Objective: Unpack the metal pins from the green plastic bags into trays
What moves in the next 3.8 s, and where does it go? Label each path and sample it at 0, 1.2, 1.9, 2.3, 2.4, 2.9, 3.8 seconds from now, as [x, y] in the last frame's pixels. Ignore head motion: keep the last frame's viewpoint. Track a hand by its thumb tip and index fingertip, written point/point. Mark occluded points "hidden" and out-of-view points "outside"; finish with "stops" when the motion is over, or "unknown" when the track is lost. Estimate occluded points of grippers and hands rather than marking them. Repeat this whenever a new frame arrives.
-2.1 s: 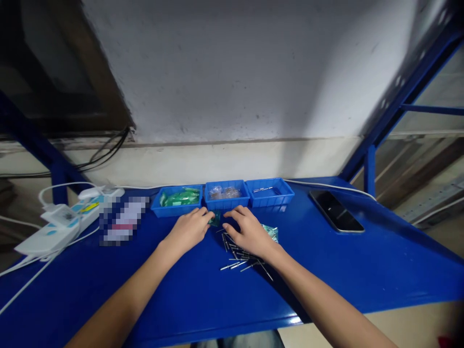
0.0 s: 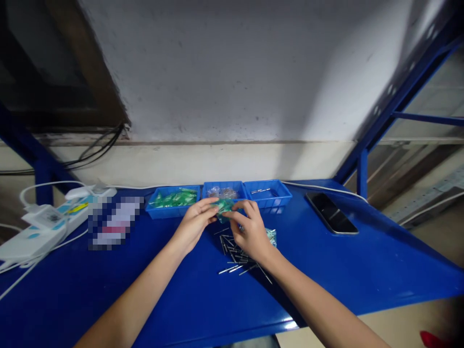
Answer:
small green plastic bag: [225, 208] [223, 215] [191, 195] [184, 198] [186, 197] hidden hidden
left hand: [219, 207]/[219, 201] [222, 222]/[227, 217] [190, 195]/[190, 191] [180, 201]/[183, 199] [181, 202]/[184, 199] [217, 220]/[218, 216] [218, 226]/[219, 230]
right hand: [234, 219]/[222, 215] [231, 210]/[225, 216] [223, 228]/[213, 222] [235, 213]/[230, 209] [235, 213]/[230, 208] [250, 205]/[244, 193] [235, 219]/[228, 213]

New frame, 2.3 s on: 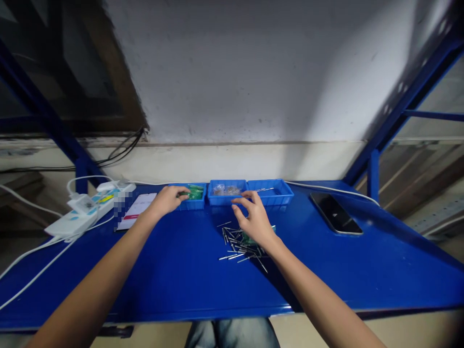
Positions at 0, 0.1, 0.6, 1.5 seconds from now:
left hand: [189, 196]/[192, 194] [190, 197]/[193, 195] [220, 213]/[222, 210] [222, 220]/[223, 223]
right hand: [236, 207]/[232, 203] [236, 207]/[233, 203] [252, 202]/[246, 190] [238, 213]/[231, 208]

